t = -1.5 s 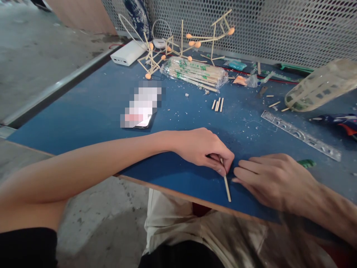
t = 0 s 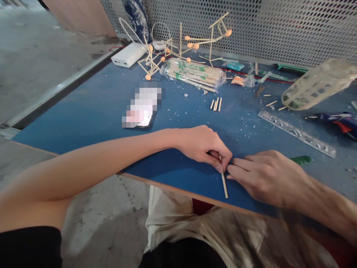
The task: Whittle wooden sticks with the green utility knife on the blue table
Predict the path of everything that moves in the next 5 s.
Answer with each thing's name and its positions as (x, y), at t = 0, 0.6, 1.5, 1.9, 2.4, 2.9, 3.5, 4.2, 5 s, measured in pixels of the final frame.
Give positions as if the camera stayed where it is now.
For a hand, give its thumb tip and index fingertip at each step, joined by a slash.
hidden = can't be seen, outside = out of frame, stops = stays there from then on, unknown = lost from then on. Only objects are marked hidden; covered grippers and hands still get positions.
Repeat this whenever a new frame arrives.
thin wooden stick: (223, 178) (224, 179) (233, 162) (244, 103) (254, 93) (257, 96) (254, 96) (248, 109) (252, 114)
green utility knife: (298, 160) (300, 163) (308, 156) (312, 153) stops
left hand: (223, 170)/(223, 174) (222, 171)/(223, 175) (232, 158)/(230, 158) (239, 105)/(231, 106) (252, 92)/(244, 88) (256, 97)/(248, 96) (251, 97)/(249, 94) (248, 110)/(239, 114) (251, 114)/(246, 127)
right hand: (241, 174)/(236, 179) (242, 175)/(243, 183) (251, 143)/(249, 141) (278, 109)/(266, 98) (267, 97)/(256, 101) (265, 100)/(257, 97) (267, 100)/(254, 101) (254, 112)/(247, 118) (259, 117)/(253, 125)

